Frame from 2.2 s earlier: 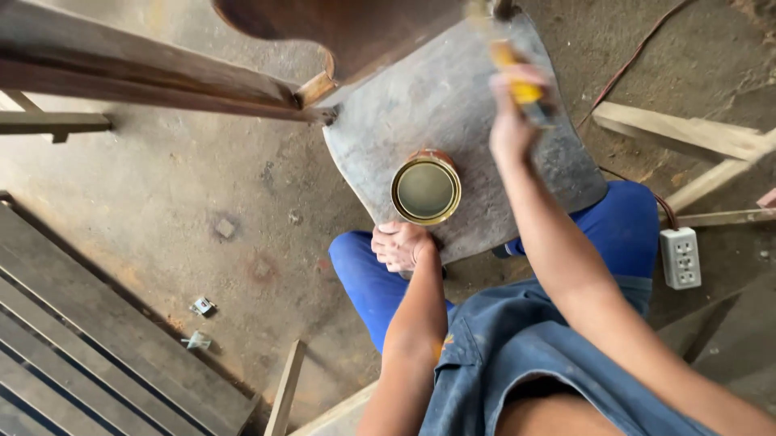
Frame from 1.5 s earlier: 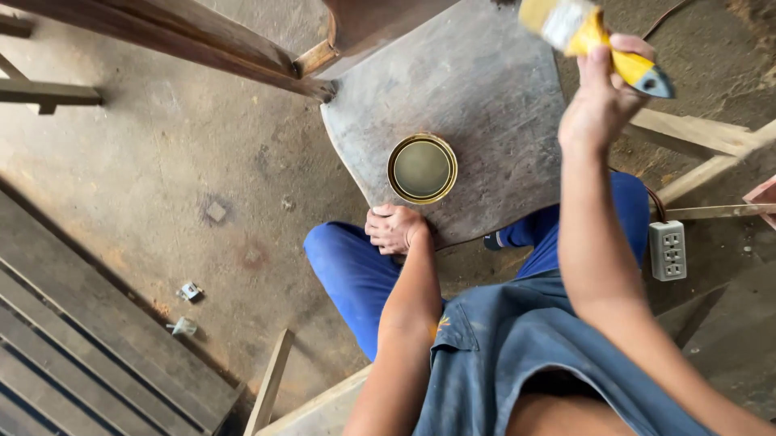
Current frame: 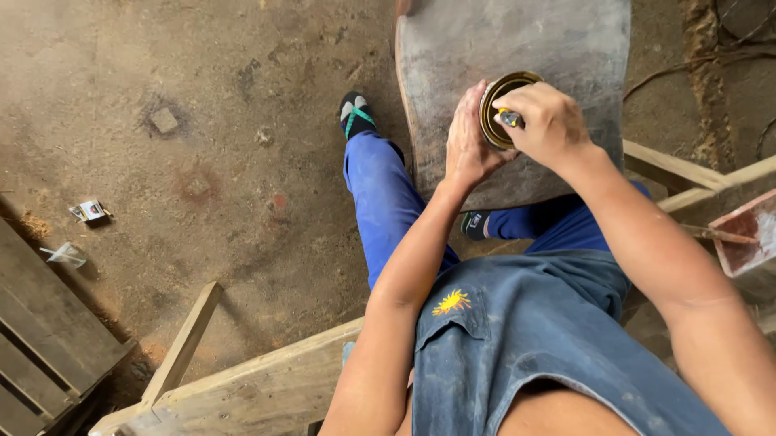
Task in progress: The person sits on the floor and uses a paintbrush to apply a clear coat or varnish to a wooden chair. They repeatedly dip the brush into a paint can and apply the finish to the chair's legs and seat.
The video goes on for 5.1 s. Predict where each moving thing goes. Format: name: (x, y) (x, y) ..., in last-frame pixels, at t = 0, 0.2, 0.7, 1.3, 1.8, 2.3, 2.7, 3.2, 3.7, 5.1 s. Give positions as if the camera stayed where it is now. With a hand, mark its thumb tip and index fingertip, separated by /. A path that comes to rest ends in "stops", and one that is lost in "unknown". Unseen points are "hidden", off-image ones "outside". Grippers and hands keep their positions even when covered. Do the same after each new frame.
yellow-handled paintbrush: (504, 116) (506, 119) (522, 109) (524, 92) (523, 93) (519, 100) (521, 96) (516, 108) (517, 119) (513, 124)
right hand: (509, 112)/(502, 107) (500, 126)/(503, 112) (525, 116)/(526, 103) (523, 103)/(526, 87) (523, 106)/(525, 90) (521, 110)/(519, 100) (524, 107)/(522, 92) (515, 118)/(516, 102) (520, 126)/(515, 112) (513, 131)/(514, 116)

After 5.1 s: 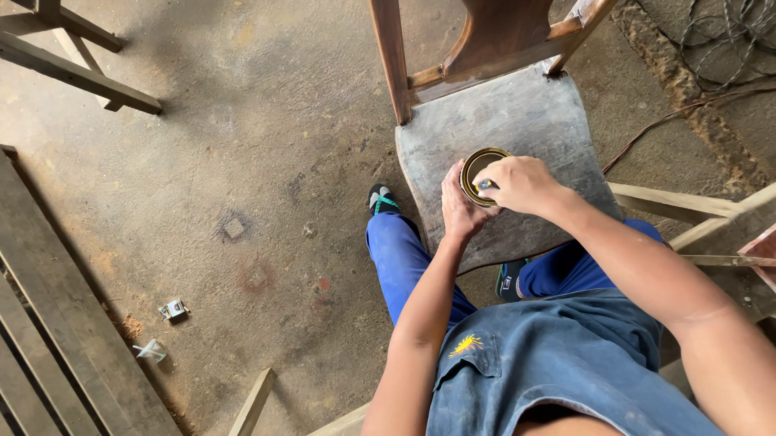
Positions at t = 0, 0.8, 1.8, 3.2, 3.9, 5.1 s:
yellow-handled paintbrush: (480, 185) (485, 166) (482, 181) (510, 174) (538, 174) (693, 190)
open orange varnish can: (489, 177) (489, 177) (490, 177) (495, 176) (496, 178) (548, 170)
left hand: (503, 205)/(460, 166) (506, 204)/(461, 166) (506, 205)/(461, 166) (504, 204)/(461, 166) (504, 204)/(461, 167) (560, 201)/(518, 153)
right hand: (480, 191)/(481, 180) (486, 171)/(485, 163) (483, 187)/(482, 177) (520, 177)/(522, 166) (558, 182)/(555, 179) (743, 209)/(738, 208)

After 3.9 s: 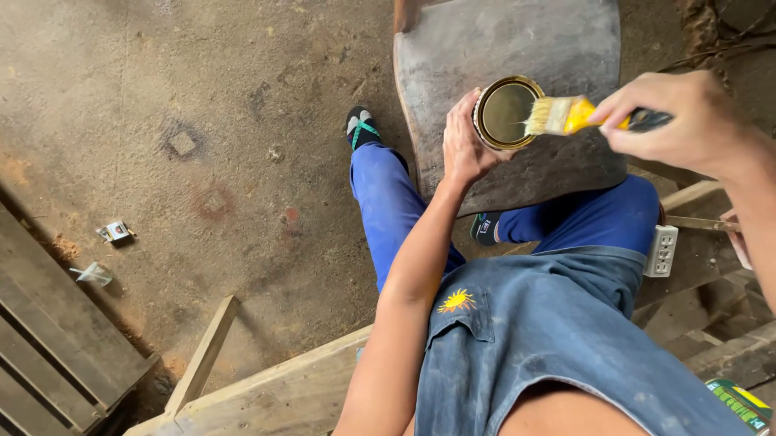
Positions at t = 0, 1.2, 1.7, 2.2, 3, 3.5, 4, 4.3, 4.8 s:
yellow-handled paintbrush: (587, 116) (727, 152) (742, 174) (692, 154) (512, 61) (498, 37) (507, 36) (478, 38) (465, 36)
open orange varnish can: (509, 114) (573, 110) (621, 126) (608, 123) stops
left hand: (518, 147)/(476, 95) (584, 150)/(549, 85) (629, 165)/(613, 95) (588, 175)/(561, 106) (404, 119)/(398, 129) (409, 116)/(402, 126) stops
right hand: (609, 130)/(608, 126) outside/(769, 177) outside/(765, 189) (759, 180)/(730, 169) (512, 85)/(523, 78) (499, 54)/(506, 56) (508, 60)/(512, 61) (478, 65)/(482, 64) (467, 65)/(470, 65)

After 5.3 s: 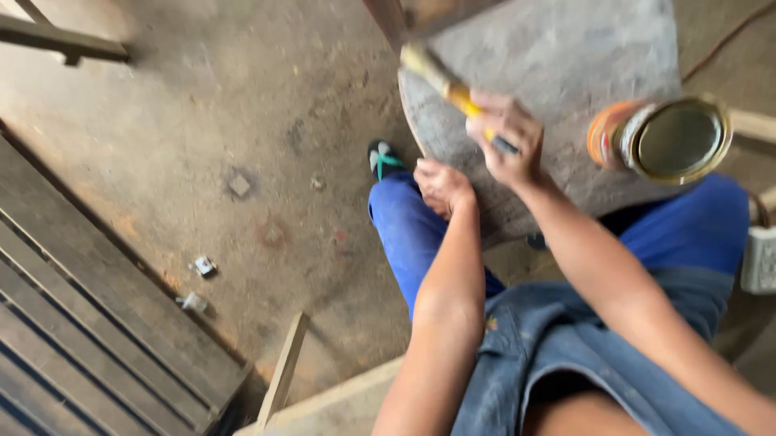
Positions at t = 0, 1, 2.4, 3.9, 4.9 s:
yellow-handled paintbrush: (458, 97) (507, 67) (524, 112) (501, 25) outside
left hand: (419, 163)/(423, 165) (420, 166)/(423, 168) (420, 167)/(424, 167) (382, 263)/(371, 242) (388, 293)/(382, 275)
right hand: (467, 124)/(471, 129) (498, 89)/(509, 90) (542, 120)/(557, 115) (495, 57)/(494, 38) unknown

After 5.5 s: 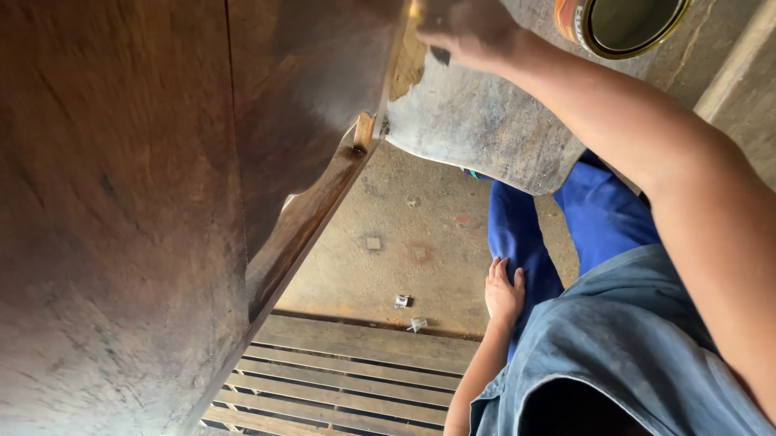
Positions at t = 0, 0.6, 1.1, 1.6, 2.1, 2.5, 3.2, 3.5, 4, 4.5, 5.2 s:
yellow-handled paintbrush: (424, 22) (460, 37) (398, 107) (441, 79) (416, 150) (418, 145) (424, 141) (425, 147) (417, 131) (417, 114) (430, 181)
left hand: (519, 272)/(505, 260) (516, 271)/(505, 259) (513, 270)/(503, 259) (510, 272)/(491, 259) (509, 271)/(490, 258) (506, 274)/(488, 260) (505, 272)/(487, 259) stops
right hand: (434, 24)/(439, 38) (436, 42)/(435, 42) (404, 100)/(400, 98) (423, 75)/(424, 85) (420, 158)/(422, 152) (425, 145)/(425, 142) (427, 150)/(430, 143) (426, 162)/(427, 161) (423, 136)/(421, 131) (419, 104)/(423, 102) (442, 192)/(436, 191)

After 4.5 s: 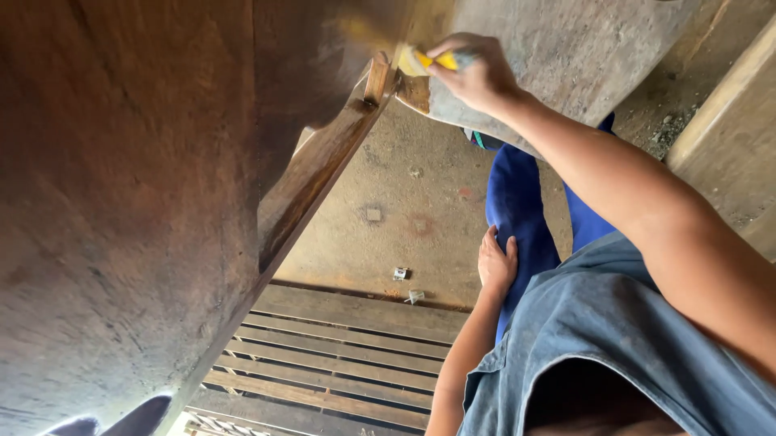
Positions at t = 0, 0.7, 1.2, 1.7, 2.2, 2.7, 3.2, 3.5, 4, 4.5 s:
yellow-handled paintbrush: (430, 61) (441, 139) (500, 25) outside outside outside outside outside outside outside
left hand: (512, 236)/(495, 224) (513, 233)/(496, 221) (513, 234)/(496, 222) (511, 234)/(494, 222) (513, 229)/(496, 220) (532, 222)/(513, 213) (531, 221)/(512, 211) (524, 226)/(506, 214) (511, 223)/(499, 214) (636, 41)/outside
right hand: (433, 48)/(438, 46) (453, 151)/(448, 150) (497, 42)/(496, 42) unknown

